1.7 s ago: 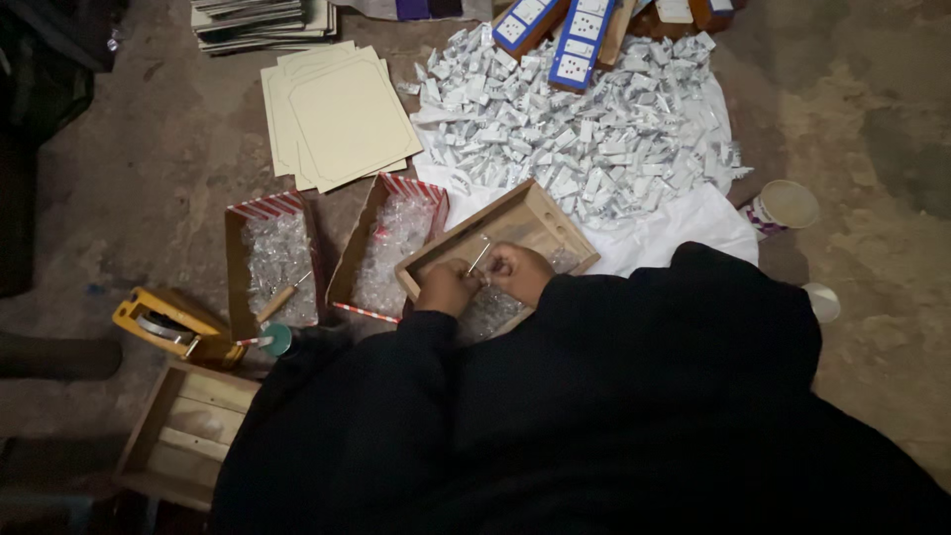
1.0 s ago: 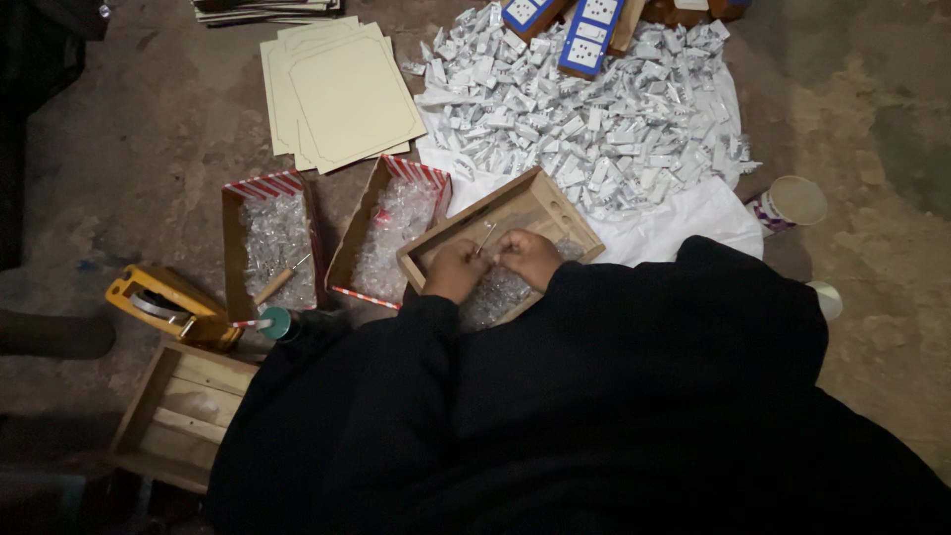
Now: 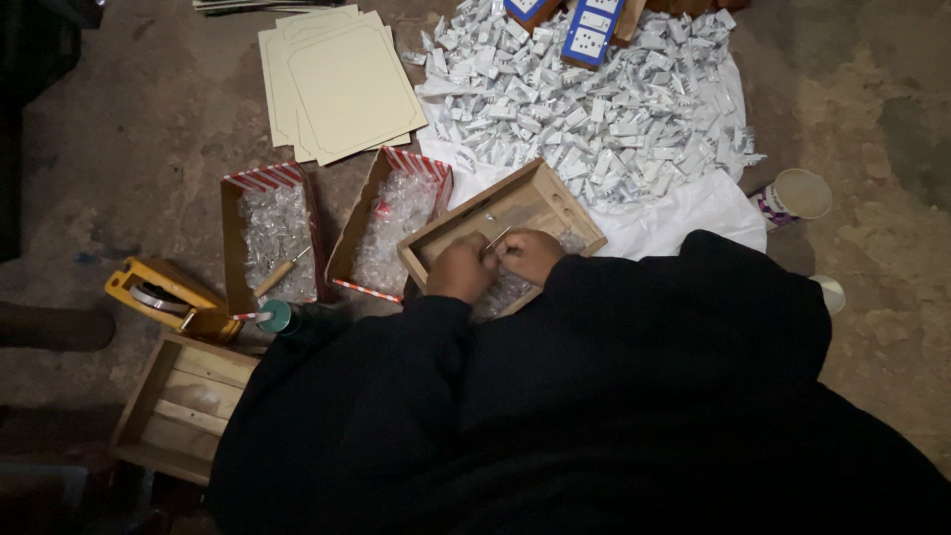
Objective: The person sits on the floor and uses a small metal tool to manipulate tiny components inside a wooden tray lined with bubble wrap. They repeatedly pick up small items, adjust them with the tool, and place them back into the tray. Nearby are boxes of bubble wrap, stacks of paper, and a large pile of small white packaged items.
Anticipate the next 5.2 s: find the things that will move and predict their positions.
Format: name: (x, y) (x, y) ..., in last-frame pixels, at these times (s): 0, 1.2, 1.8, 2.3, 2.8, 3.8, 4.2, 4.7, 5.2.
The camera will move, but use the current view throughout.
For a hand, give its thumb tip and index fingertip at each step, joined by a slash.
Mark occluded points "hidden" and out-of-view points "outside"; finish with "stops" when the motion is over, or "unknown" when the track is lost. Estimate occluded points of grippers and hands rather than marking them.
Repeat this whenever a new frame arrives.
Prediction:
left hand: (493, 258)/(486, 253) (491, 258)/(492, 256) (490, 247)/(485, 245) (496, 254)/(490, 250) (492, 253)/(487, 255) (478, 249)/(472, 245) (488, 254)/(485, 243) (493, 254)/(490, 248) (367, 242)/(355, 230)
right hand: (504, 259)/(503, 253) (509, 237)/(509, 233) (501, 241)/(503, 248) (505, 264)/(503, 260) (507, 256)/(504, 254) (509, 259)/(513, 259) (508, 255)/(508, 254) (507, 250)/(512, 255) (517, 252)/(520, 252)

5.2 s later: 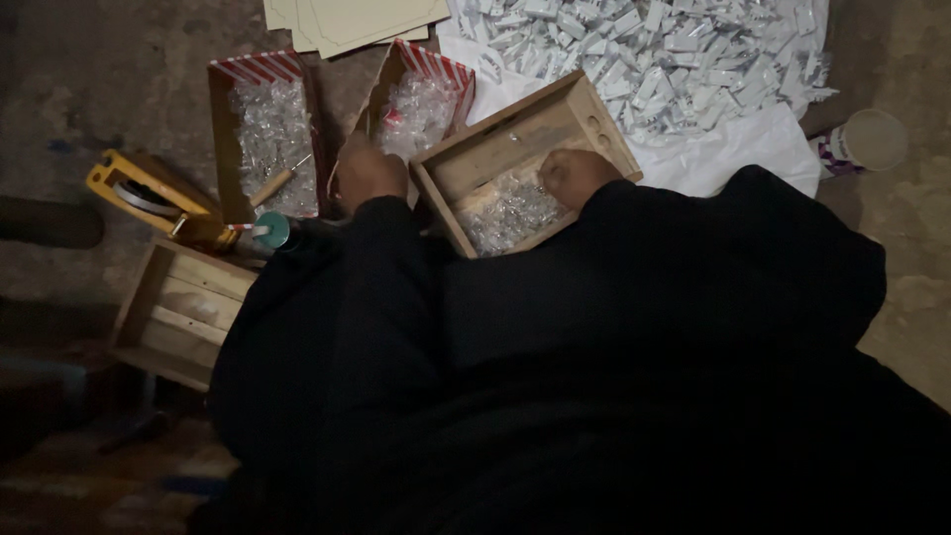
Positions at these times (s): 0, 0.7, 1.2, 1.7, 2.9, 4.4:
small metal hook tool: hidden hidden (512, 161) (514, 162) (535, 174) hidden
left hand: (381, 154)/(368, 138) (499, 183)/(493, 177) (513, 185)/(508, 184) (519, 184)/(514, 183) (521, 191)/(526, 179) (518, 175)/(513, 174)
right hand: (546, 180)/(549, 180) (542, 180)/(543, 181) (539, 184)/(536, 169) (537, 185)/(535, 179) (552, 155)/(553, 164) (535, 174)/(539, 178)

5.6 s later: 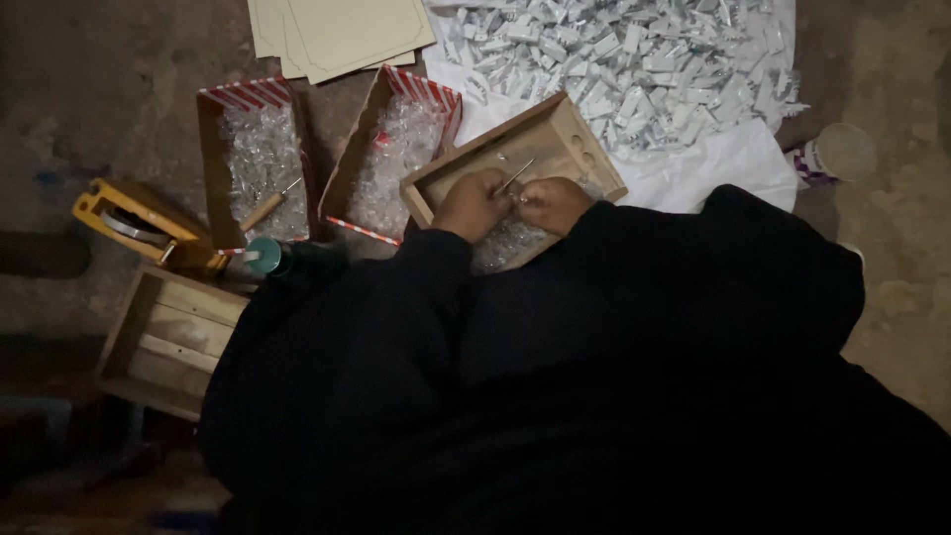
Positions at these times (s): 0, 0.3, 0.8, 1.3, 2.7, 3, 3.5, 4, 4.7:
left hand: (510, 200)/(512, 196) (509, 197)/(503, 197) (500, 192)/(494, 193) (496, 191)/(491, 189) (427, 163)/(424, 160) (508, 202)/(501, 196) (507, 209)/(499, 204) (508, 201)/(501, 200) (513, 203)/(497, 189)
right hand: (520, 214)/(522, 212) (516, 203)/(518, 200) (525, 191)/(519, 196) (530, 199)/(534, 202) (530, 221)/(529, 221) (519, 201)/(520, 190) (515, 195)/(509, 191) (516, 197)/(515, 195) (522, 186)/(519, 194)

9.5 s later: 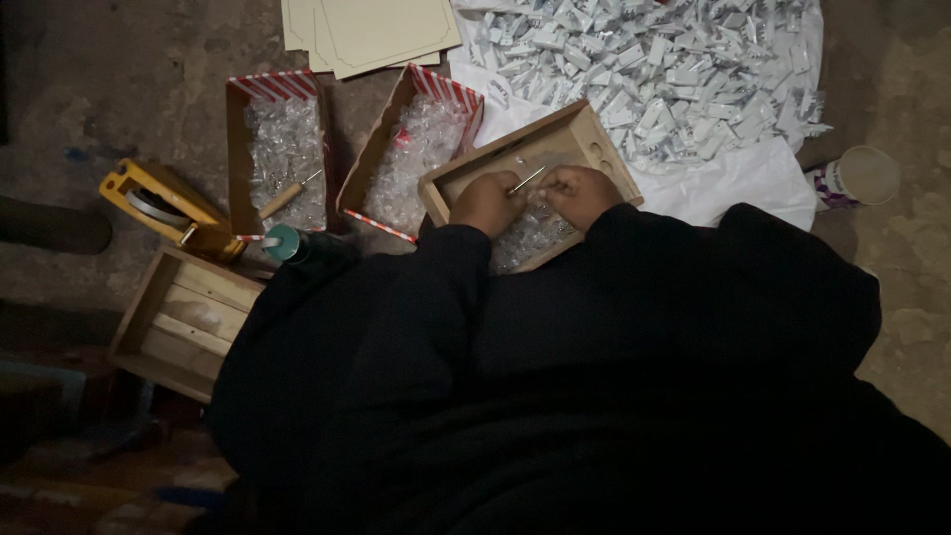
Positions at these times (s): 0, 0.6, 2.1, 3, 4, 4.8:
small metal hook tool: (526, 180) (529, 181) (502, 171) (522, 174) (540, 182) (548, 175)
left hand: (525, 197)/(521, 197) (531, 197)/(524, 200) (507, 199)/(500, 181) (523, 195)/(519, 199) (529, 199)/(534, 187) (540, 189)/(534, 180)
right hand: (544, 194)/(545, 193) (539, 199)/(537, 196) (542, 206)/(536, 198) (547, 199)/(544, 180) (565, 166)/(561, 174) (547, 179)/(554, 158)

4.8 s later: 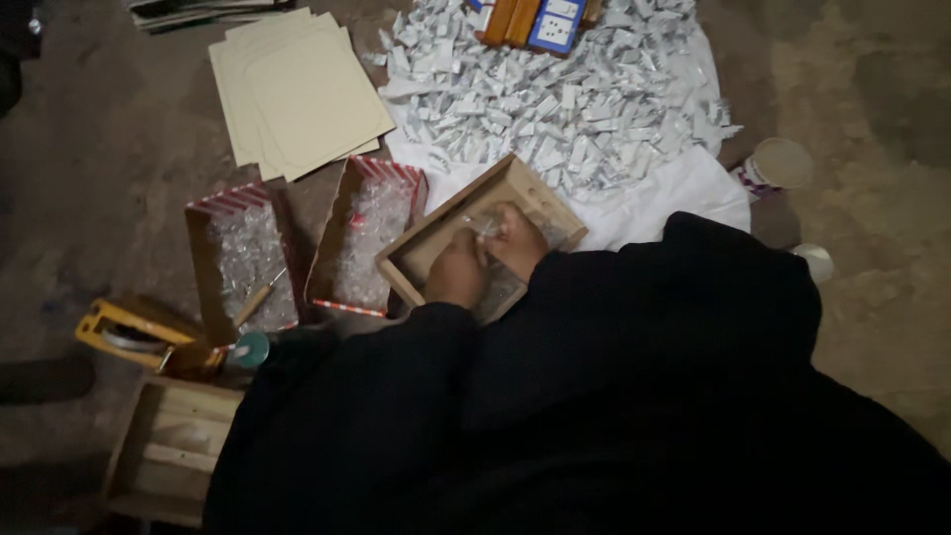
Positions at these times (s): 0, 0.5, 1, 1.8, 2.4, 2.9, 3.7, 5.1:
small metal hook tool: (483, 233) (477, 240) (472, 247) (482, 254) (455, 242) (457, 244) (470, 243) (441, 244)
left hand: (479, 247)/(472, 240) (438, 238)/(430, 238) (475, 262)/(465, 260) (482, 269)/(483, 275) (458, 259)/(452, 258) (460, 263)/(455, 259) (473, 259)/(465, 259) (443, 261)/(436, 254)
right hand: (484, 236)/(487, 216) (476, 284)/(472, 276) (484, 267)/(482, 261) (490, 265)/(486, 263) (487, 251)/(488, 247) (488, 251)/(489, 247) (479, 261)/(478, 261) (493, 283)/(490, 280)

